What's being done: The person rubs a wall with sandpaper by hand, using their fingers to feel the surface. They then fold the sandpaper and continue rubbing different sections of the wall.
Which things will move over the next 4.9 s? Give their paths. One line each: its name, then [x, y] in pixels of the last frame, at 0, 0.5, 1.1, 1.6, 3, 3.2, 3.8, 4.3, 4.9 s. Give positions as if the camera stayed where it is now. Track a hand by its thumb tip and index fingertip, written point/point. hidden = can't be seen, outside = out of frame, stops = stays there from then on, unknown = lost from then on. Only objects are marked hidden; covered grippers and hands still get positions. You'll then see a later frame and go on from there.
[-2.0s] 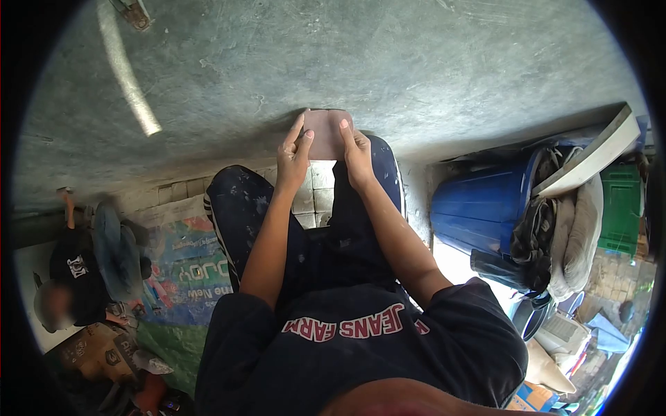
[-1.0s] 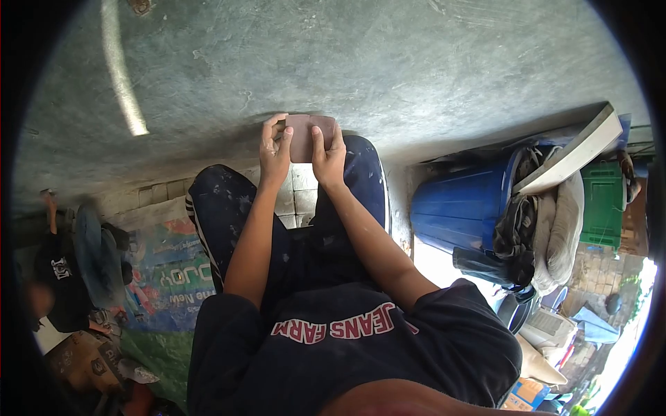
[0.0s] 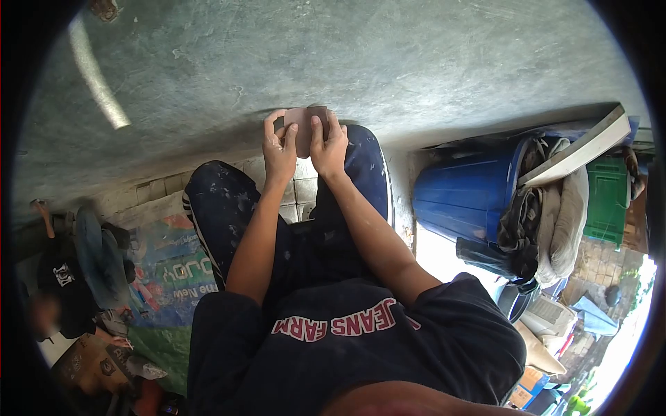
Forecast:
folded brown sandpaper: [306, 130] [304, 127] [304, 131] [304, 127] [307, 126] [308, 126] [307, 126] [311, 129] [413, 49]
left hand: [294, 124]/[285, 111] [294, 124]/[281, 112] [295, 124]/[283, 118] [298, 122]/[287, 116] [298, 123]/[287, 121] [297, 121]/[286, 119] [297, 123]/[287, 119] [296, 125]/[294, 122] [298, 128]/[269, 97]
right hand: [314, 119]/[323, 111] [312, 118]/[321, 114] [314, 118]/[319, 114] [316, 121]/[322, 115] [314, 120]/[322, 117] [316, 117]/[322, 115] [315, 116]/[308, 118] [321, 120]/[314, 121] [364, 52]/[420, 30]

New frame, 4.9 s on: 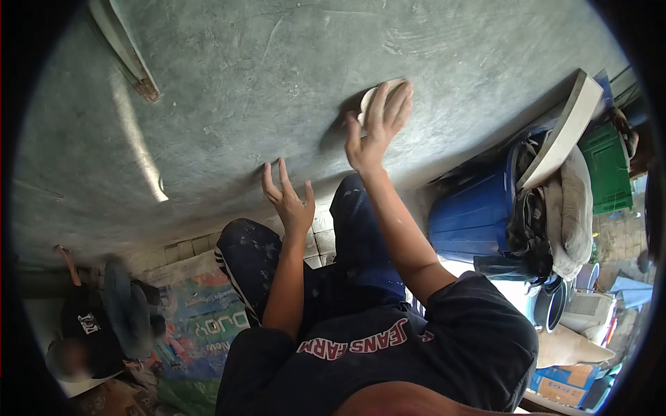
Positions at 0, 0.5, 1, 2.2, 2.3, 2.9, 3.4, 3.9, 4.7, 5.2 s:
folded brown sandpaper: [381, 101] [436, 55] [464, 73] [437, 126] [479, 97] [427, 130] [301, 153] [324, 159] [298, 179] [309, 184]
left hand: [308, 183]/[281, 160] [318, 188]/[292, 160] [316, 186]/[293, 162] [313, 196]/[294, 163] [315, 196]/[297, 162] [315, 198]/[295, 164] [314, 196]/[295, 167] [330, 192]/[311, 169] [304, 182]/[298, 174] [316, 187]/[309, 178]
right hand: [346, 113]/[382, 84] [376, 64]/[446, 47] [417, 68]/[476, 66] [413, 112]/[442, 118] [456, 84]/[482, 93] [407, 104]/[432, 115] [285, 187]/[291, 142] [317, 207]/[316, 160] [589, 154]/[609, 156] [560, 152]/[571, 162]

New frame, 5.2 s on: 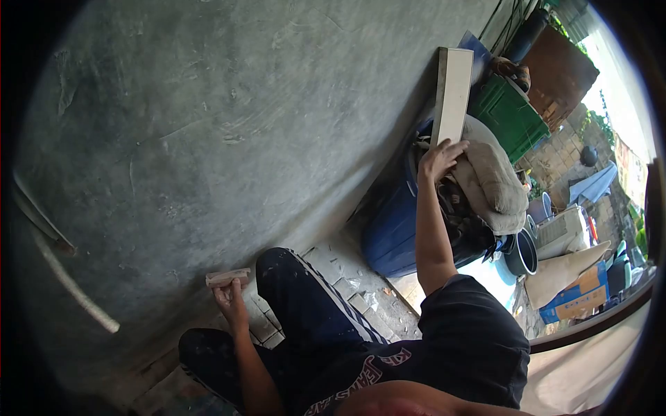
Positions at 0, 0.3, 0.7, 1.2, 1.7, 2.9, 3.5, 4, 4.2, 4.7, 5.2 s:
folded brown sandpaper: [228, 278] [229, 273] [226, 276] [248, 275] [233, 270] [238, 160] [202, 221] [236, 119] [228, 229] [195, 175] [301, 94]
left hand: [234, 279]/[226, 272] [234, 273]/[227, 266] [234, 274]/[226, 269] [255, 276]/[251, 269] [232, 283]/[220, 261] [235, 282]/[200, 266] [235, 287]/[203, 266] [241, 287]/[208, 264] stops
right hand: [447, 136]/[464, 136] [469, 136]/[474, 134] [428, 137]/[445, 134] [392, 185]/[396, 173] [247, 296]/[233, 264] [208, 214]/[234, 152] [200, 262]/[203, 212] [199, 193]/[224, 124] [221, 258]/[220, 225] [180, 229]/[183, 176] [252, 132]/[302, 84]

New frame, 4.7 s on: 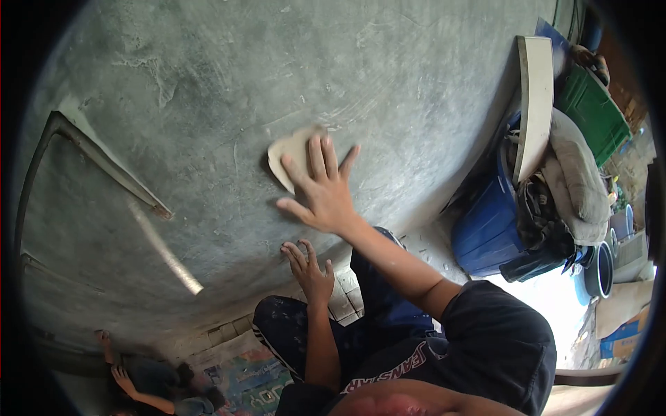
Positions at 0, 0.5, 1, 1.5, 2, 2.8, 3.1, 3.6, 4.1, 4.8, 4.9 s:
folded brown sandpaper: [296, 157] [392, 87] [401, 143] [385, 185] [357, 196] [415, 153] [322, 165] [372, 117] [414, 151] [407, 111] [354, 130]
right hand: [279, 204]/[284, 158] [349, 121]/[392, 77] [362, 158]/[397, 134] [359, 201]/[386, 174] [333, 224]/[349, 189] [377, 157]/[420, 139] [287, 220]/[314, 160] [328, 159]/[371, 109] [409, 138]/[430, 142] [371, 128]/[415, 105] [312, 182]/[347, 120]

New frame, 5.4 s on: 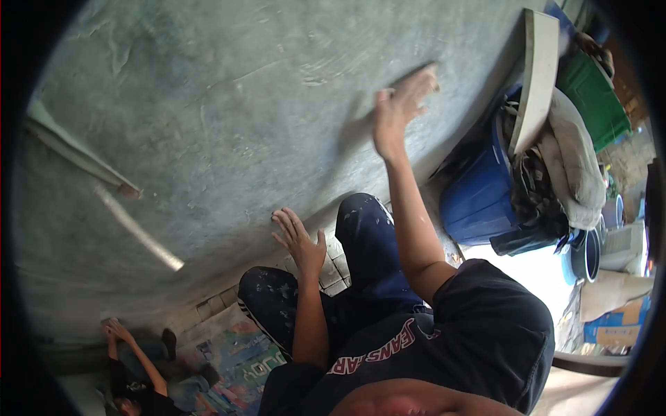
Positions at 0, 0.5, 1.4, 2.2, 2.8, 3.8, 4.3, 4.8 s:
folded brown sandpaper: [418, 83] [404, 116] [329, 158] [384, 126] [371, 124] [321, 185] [300, 230] [295, 233]
left hand: [321, 229]/[284, 209] [320, 232]/[284, 210] [258, 153]/[208, 130] [269, 143]/[230, 114] [297, 218]/[273, 204] [314, 227]/[280, 210] [274, 235]/[297, 218] [288, 233]/[287, 216]
right hand: [371, 90]/[423, 74] [370, 120]/[413, 110] [290, 194]/[316, 151] [332, 134]/[382, 110] [322, 146]/[373, 116] [318, 191]/[332, 167] [316, 231]/[315, 226] [318, 226]/[307, 216]

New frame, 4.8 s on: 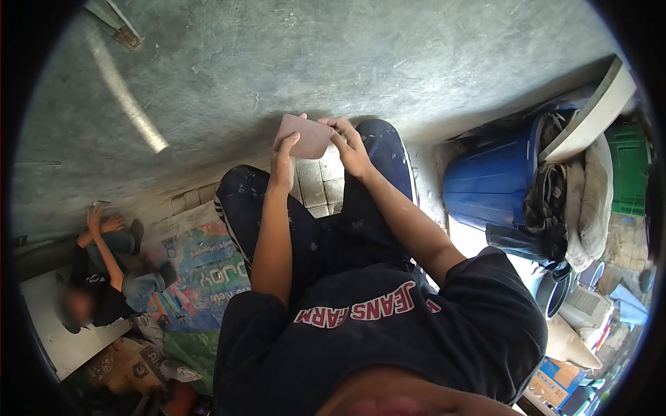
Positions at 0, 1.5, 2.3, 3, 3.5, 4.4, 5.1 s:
folded brown sandpaper: [303, 137] [317, 141] [314, 131] stops
left hand: [296, 133]/[301, 117] [308, 128]/[312, 125] [298, 116]/[304, 115] stops
right hand: [330, 137]/[322, 123] [320, 124]/[318, 117] [319, 114]/[320, 110] [317, 110]/[320, 113] [317, 106]/[321, 110] [318, 109]/[323, 112] [319, 104]/[324, 105]

